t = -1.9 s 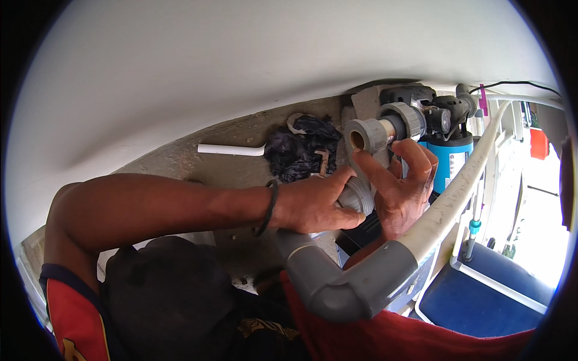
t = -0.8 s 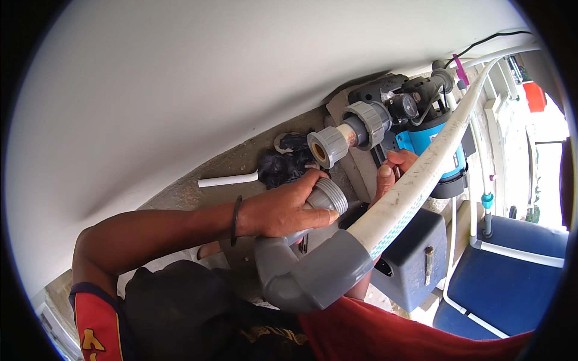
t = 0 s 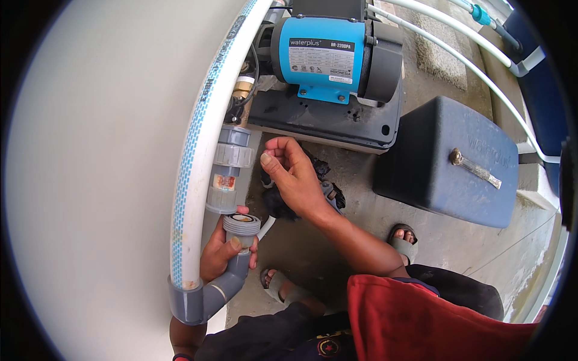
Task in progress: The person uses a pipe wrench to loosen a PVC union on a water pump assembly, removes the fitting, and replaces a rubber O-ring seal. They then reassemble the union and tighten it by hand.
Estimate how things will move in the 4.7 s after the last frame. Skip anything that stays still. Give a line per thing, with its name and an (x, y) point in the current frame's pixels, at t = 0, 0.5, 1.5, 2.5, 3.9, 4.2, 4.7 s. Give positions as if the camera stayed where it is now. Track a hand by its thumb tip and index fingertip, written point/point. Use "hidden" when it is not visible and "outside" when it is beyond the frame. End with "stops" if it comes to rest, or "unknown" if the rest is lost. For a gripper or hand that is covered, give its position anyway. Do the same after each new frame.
PVC pipe with grey elbows and threaded end: (226, 284) (220, 282) (221, 279) (213, 277) (207, 275) stops
grey ribbed union nut: (233, 155) (233, 155) (233, 155) (233, 155) (226, 180) (225, 193) (223, 195)
left hand: (238, 243)/(245, 209) (230, 239)/(238, 208) (231, 238)/(240, 207) (221, 235)/(229, 207) (212, 232)/(222, 206) (216, 229)/(227, 204) (196, 212)/(230, 204)
right hand: (262, 158)/(267, 147) (256, 100)/(230, 109) (277, 87)/(280, 89) (262, 174)/(252, 172) (229, 178)/(221, 170) (228, 192)/(221, 181) (228, 199)/(222, 188)

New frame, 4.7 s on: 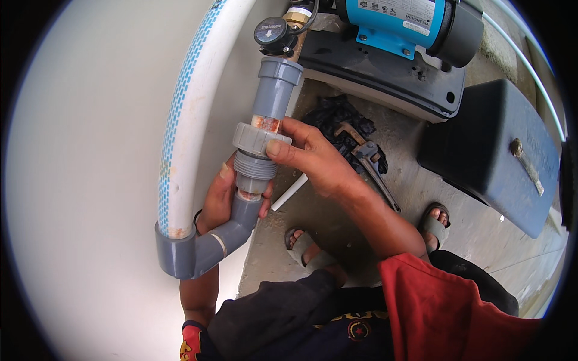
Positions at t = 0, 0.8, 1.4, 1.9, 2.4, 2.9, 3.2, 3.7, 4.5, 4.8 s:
grey ribbed union nut: (260, 142) (260, 146) (264, 146) (274, 141) (295, 122) (295, 100) (293, 102) (279, 130) (270, 126) (256, 136)
left hand: (223, 162)/(265, 154) (243, 172)/(264, 158) (247, 174)/(269, 158) (252, 173)/(272, 161) (258, 178)/(276, 155) (261, 177)/(274, 154) (255, 178)/(274, 146) (258, 178)/(272, 152) (250, 180)/(271, 148) (240, 189)/(258, 166)
right hand: (266, 147)/(257, 135) (264, 157)/(258, 133) (272, 150)/(263, 134) (276, 151)/(271, 131) (289, 120)/(274, 104) (300, 80)/(276, 98) (303, 81)/(271, 105) (276, 127)/(268, 115) (278, 120)/(264, 120) (262, 127)/(257, 124)

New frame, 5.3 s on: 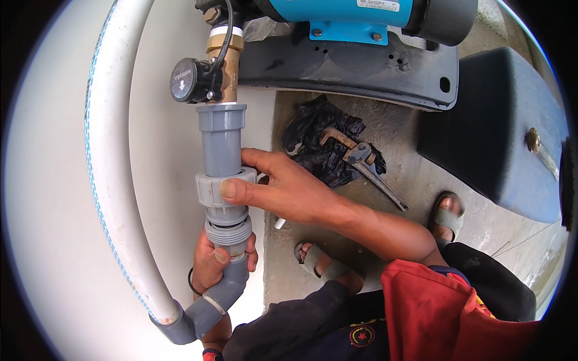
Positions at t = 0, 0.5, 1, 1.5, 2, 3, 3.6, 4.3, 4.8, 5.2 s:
PVC pipe with grey elbows and threaded end: (224, 292) (225, 290) (225, 287) (229, 283) (239, 277) (237, 276) (244, 273) (244, 276) stops
grey ribbed union nut: (224, 189) (225, 189) (227, 191) (232, 190) (246, 190) (253, 192) (259, 186) (254, 195) (254, 192) (254, 184)
left hand: (217, 252)/(239, 220) (222, 248)/(238, 207) (225, 239)/(241, 196) (239, 242)/(251, 197) (244, 235)/(260, 202) (243, 239)/(235, 169) (248, 236)/(249, 177) (235, 229)/(245, 178) (250, 237)/(237, 174) (252, 239)/(240, 176)
right hand: (221, 190)/(223, 173) (222, 190)/(220, 174) (226, 195)/(223, 174) (238, 196)/(233, 177) (246, 205)/(235, 174) (260, 203)/(232, 163) (265, 196)/(238, 160) (257, 202)/(235, 160) (252, 208)/(230, 164) (234, 201)/(236, 167)

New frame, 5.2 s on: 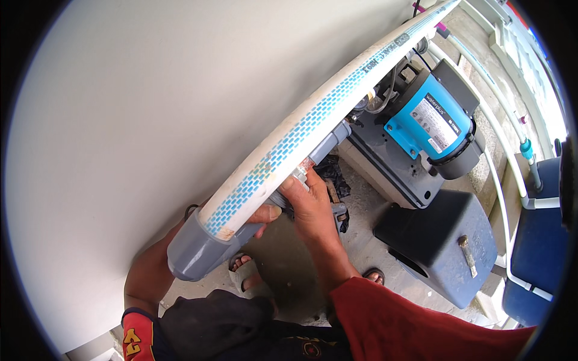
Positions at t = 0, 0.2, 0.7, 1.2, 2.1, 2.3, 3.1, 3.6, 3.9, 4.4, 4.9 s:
PVC pipe with grey elbows and threaded end: (228, 247) (227, 248) (226, 248) (221, 252) (221, 251) (220, 249) (219, 251) (216, 254) (215, 257) (210, 258) (209, 260)
grey ribbed union nut: (295, 180) (295, 186) (298, 187) hidden hidden (297, 191) (297, 190) (292, 201) (299, 194) (289, 197) (291, 196)
left hand: (280, 216)/(278, 167) (272, 210)/(282, 167) (266, 205)/(281, 175) (264, 202)/(281, 183) (275, 218)/(283, 201) (280, 216)/(281, 206) (277, 213)/(280, 201) (264, 209)/(280, 197) (266, 202)/(280, 200) (269, 218)/(277, 192) (266, 199)/(276, 206)
right hand: (284, 180)/(279, 159) (299, 184)/(281, 153) (309, 196)/(271, 147) (289, 179)/(281, 161) (292, 173)/(278, 157) (312, 183)/(283, 150) (310, 189)/(272, 152) (297, 172)/(278, 159) (316, 183)/(279, 146) (290, 178)/(281, 160) (289, 186)/(274, 154)

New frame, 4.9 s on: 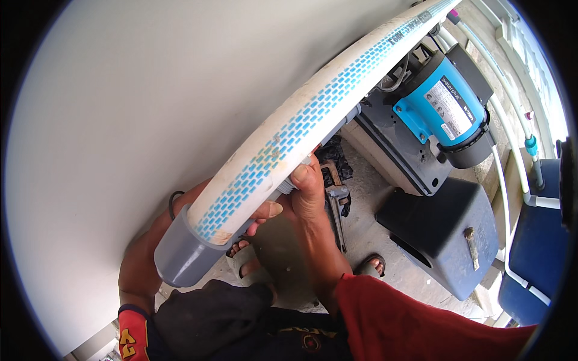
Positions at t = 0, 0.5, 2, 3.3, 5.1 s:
PVC pipe with grey elbows and threaded end: (203, 253) (207, 253) (213, 236) (210, 235) (203, 242)
grey ribbed union nut: (293, 180) (293, 171) (273, 162) (275, 159) (281, 164)
left hand: (265, 184)/(276, 191) (275, 215)/(270, 204) (267, 210)/(265, 194) (262, 221)/(259, 210) (254, 226)/(254, 216)
right hand: (291, 169)/(273, 134) (303, 179)/(272, 131) (294, 176)/(258, 133) (262, 158)/(263, 151) (298, 174)/(269, 115)

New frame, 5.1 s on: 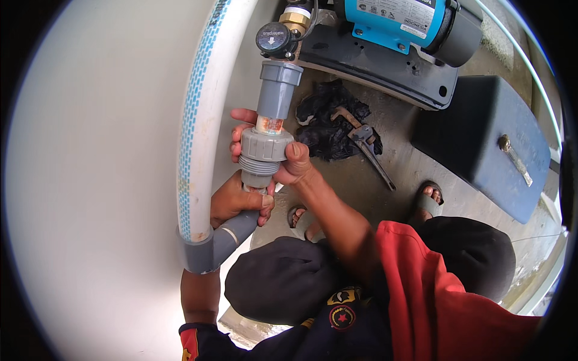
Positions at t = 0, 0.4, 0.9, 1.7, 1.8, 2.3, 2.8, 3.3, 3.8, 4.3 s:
PVC pipe with grey elbows and threaded end: (238, 229) (250, 223) (245, 232) (257, 231) (260, 234) (270, 244) (249, 269) (247, 273) (240, 275) (229, 282)
grey ribbed union nut: (266, 144) (265, 142) (268, 98) stops
left hand: (273, 201)/(274, 192) (282, 190)/(282, 182) (263, 194)/(265, 159) (280, 211)/(279, 167) (286, 211)/(284, 171) (298, 222)/(296, 185) (269, 254)/(269, 193) (277, 259)/(287, 198) (249, 275)/(259, 207) (238, 273)/(242, 207)
right hand: (274, 150)/(239, 110) (263, 164)/(263, 115) (285, 95)/(259, 74) (295, 175)/(282, 147) (295, 183)/(281, 152) (314, 193)/(291, 168) (293, 217)/(275, 176) (287, 222)/(272, 180) (275, 227)/(265, 181) (271, 220)/(279, 201)

